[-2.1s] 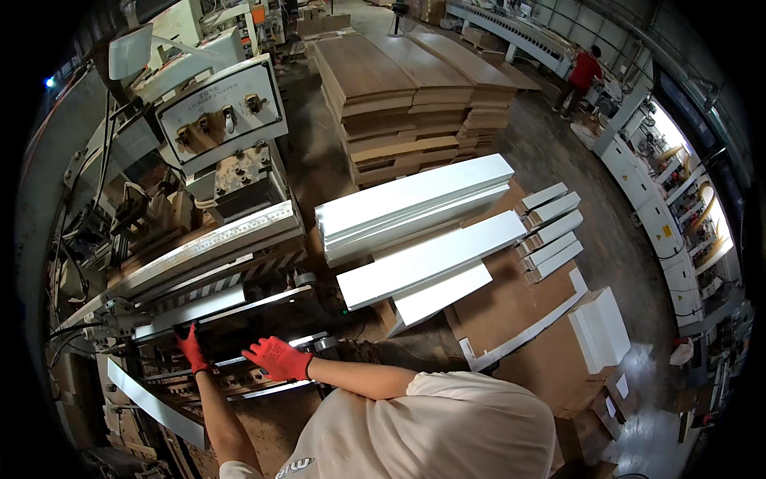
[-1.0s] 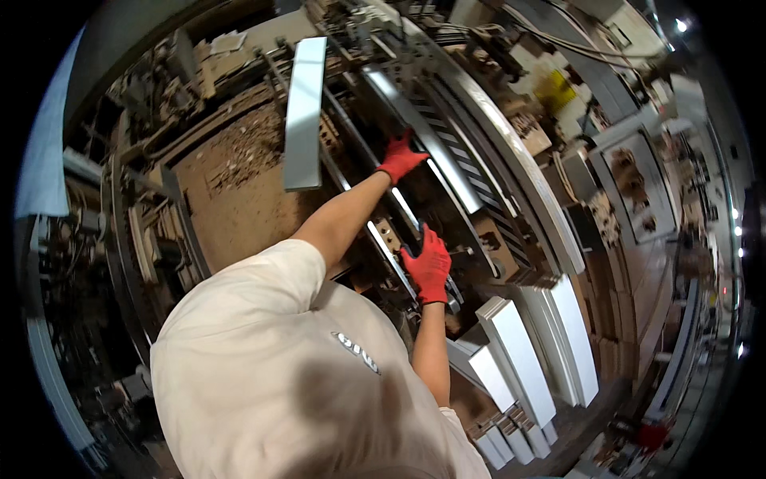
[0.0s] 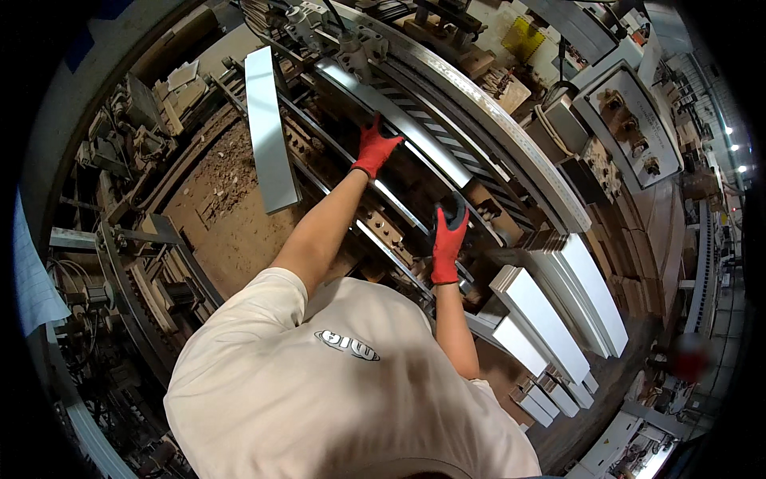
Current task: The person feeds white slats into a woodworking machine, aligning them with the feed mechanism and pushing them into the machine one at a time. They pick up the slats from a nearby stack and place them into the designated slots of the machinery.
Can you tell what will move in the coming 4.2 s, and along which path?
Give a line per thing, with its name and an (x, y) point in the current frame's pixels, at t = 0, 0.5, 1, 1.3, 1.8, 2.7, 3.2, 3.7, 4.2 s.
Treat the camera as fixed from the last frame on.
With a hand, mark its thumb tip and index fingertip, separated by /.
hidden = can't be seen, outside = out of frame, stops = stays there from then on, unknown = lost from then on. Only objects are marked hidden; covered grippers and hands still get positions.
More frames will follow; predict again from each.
white wooden slat: (401, 120) (401, 120) (375, 128) (317, 158) (261, 129) (278, 126) (263, 131) stops
left hand: (403, 139)/(376, 111) (403, 136)/(377, 108) (404, 159)/(377, 152) (323, 204)/(303, 186) (263, 160)/(248, 152) (287, 98)/(242, 88) (421, 190)/(405, 184) stops
right hand: (437, 208)/(454, 194) (442, 191)/(463, 181) (439, 228)/(447, 213) (425, 242)/(445, 225) (423, 242)/(440, 225) (425, 240)/(442, 224) (441, 235)/(446, 227) (252, 294)/(238, 275) (250, 303)/(234, 290)

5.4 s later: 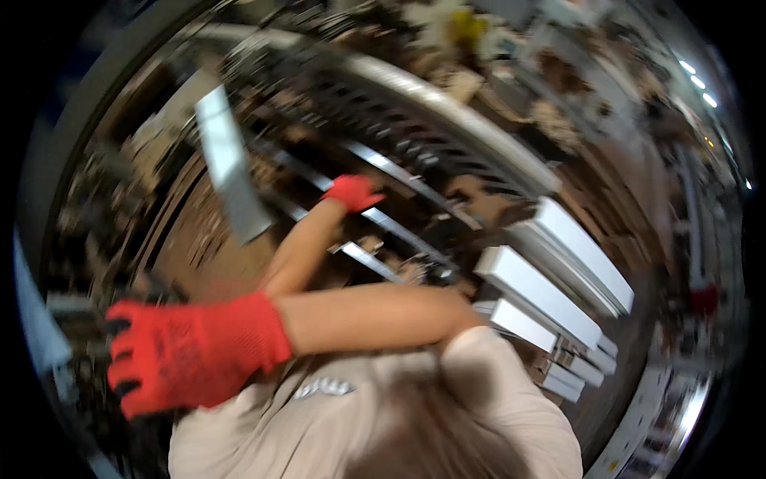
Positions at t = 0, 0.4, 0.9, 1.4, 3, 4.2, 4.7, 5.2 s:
white wooden slat: (548, 293) (548, 293) (548, 293) (548, 293) (548, 293) (548, 301) (539, 295) (365, 174)
left hand: (383, 199)/(370, 191) (380, 202)/(365, 186) (381, 202)/(366, 185) (382, 202)/(366, 187) (387, 197)/(377, 198) (373, 193)/(363, 170) (383, 208)/(374, 183) (376, 189)/(357, 185)
right hand: (179, 404)/(150, 407) (218, 347)/(191, 344) (195, 355)/(157, 353) (195, 388)/(133, 384) (310, 245)/(282, 228) (523, 301)/(542, 268) (549, 319)/(566, 286) (419, 243)/(438, 212)

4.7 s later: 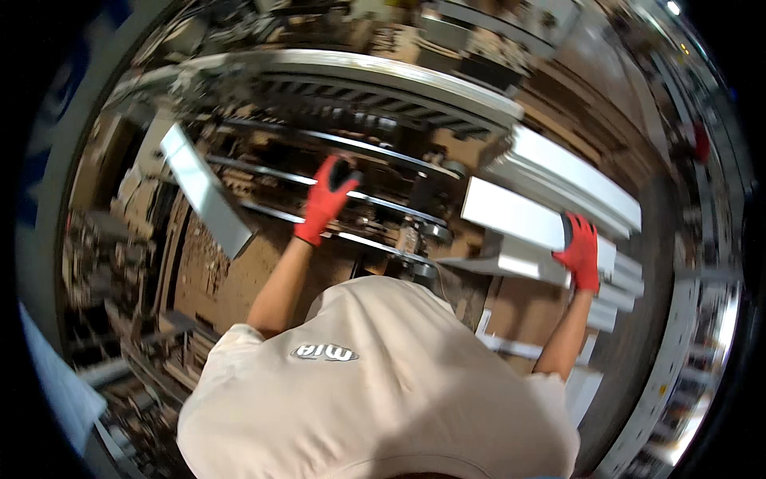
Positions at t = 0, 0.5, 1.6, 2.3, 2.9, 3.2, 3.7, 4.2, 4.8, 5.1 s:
white wooden slat: (541, 228) (327, 155) (319, 113) (313, 114) stops
left hand: (354, 182)/(339, 161) (340, 166)/(324, 168) (299, 118)/(270, 126) (333, 139)/(295, 128) (325, 138)/(287, 124) stops
right hand: (557, 251)/(566, 213) (394, 206)/(403, 170) (405, 134)/(408, 133) (393, 155)/(395, 145) (358, 209)/(362, 192) (354, 210)/(359, 193) (357, 210)/(359, 189) stops

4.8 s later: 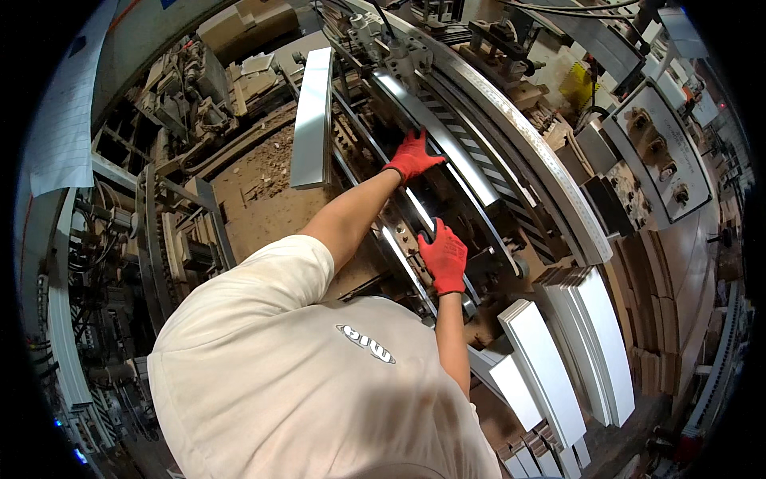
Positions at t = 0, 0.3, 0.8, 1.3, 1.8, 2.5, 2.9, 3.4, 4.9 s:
white wooden slat: (440, 133) (440, 133) (440, 133) (440, 133) (440, 133) (443, 127) (411, 157) (309, 117) (312, 115)
left hand: (444, 159)/(422, 125) (443, 160)/(422, 125) (443, 160)/(421, 126) (444, 161)/(421, 126) (447, 163)/(423, 128) (453, 153)/(425, 127) (410, 172)/(389, 158) (297, 122)/(295, 117) (357, 193)/(341, 142)

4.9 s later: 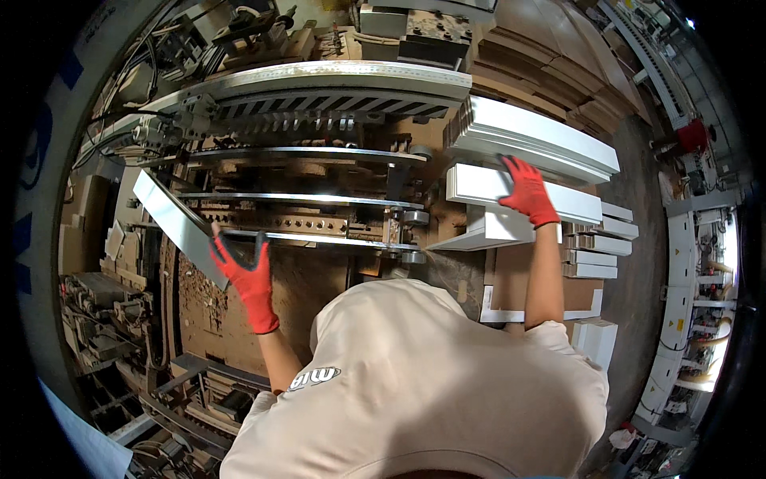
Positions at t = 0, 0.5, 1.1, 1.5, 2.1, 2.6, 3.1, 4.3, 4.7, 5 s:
white wooden slat: (529, 193) (504, 184) (313, 174) (301, 145) (278, 126) (274, 128) stops
left hand: (264, 241)/(216, 225) (380, 242)/(355, 193) (267, 177)/(277, 184) (263, 145)/(250, 162) (276, 135)/(250, 142) (298, 145)/(258, 143) (292, 150)/(251, 147) (297, 148)/(257, 146) (288, 145)/(257, 143) (296, 144)/(257, 142)
right hand: (501, 199)/(504, 156) (520, 208)/(521, 166) (413, 188)/(421, 156) (408, 155)/(409, 150) (371, 129)/(371, 125) (368, 135)/(368, 134) (343, 215)/(343, 192) (347, 214)/(346, 195) (347, 210)/(349, 189) (350, 209)/(354, 188)

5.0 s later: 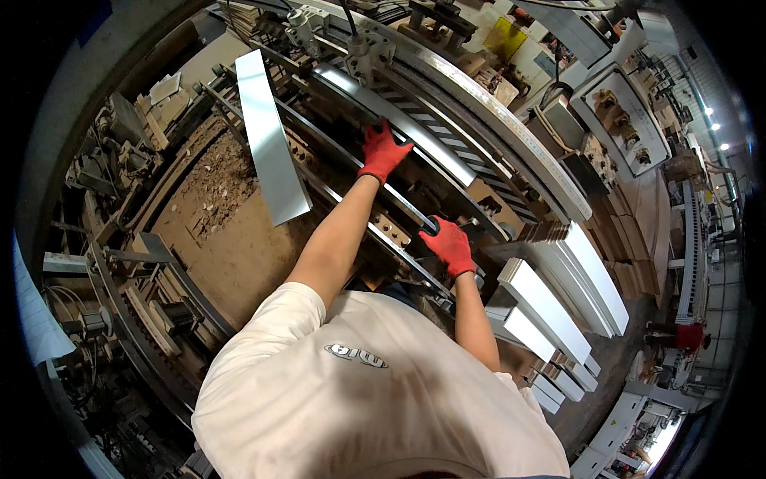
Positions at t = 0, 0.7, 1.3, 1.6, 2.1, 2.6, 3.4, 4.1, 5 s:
white wooden slat: (401, 121) (401, 121) (401, 121) (401, 121) (401, 121) (401, 121) (338, 166) (263, 137) (273, 139)
left hand: (413, 146)/(381, 116) (413, 163)/(380, 117) (407, 160)/(375, 116) (408, 161)/(375, 117) (408, 160)/(375, 116) (406, 152)/(373, 115) (346, 191)/(317, 177) (264, 155)/(241, 147) (411, 223)/(414, 193)
right hand: (421, 234)/(434, 218) (419, 235)/(432, 218) (452, 201)/(471, 192) (448, 202)/(466, 191) (443, 202)/(464, 190) (441, 204)/(458, 189) (451, 218)/(458, 212) (449, 217)/(458, 210) (495, 269)/(511, 251)

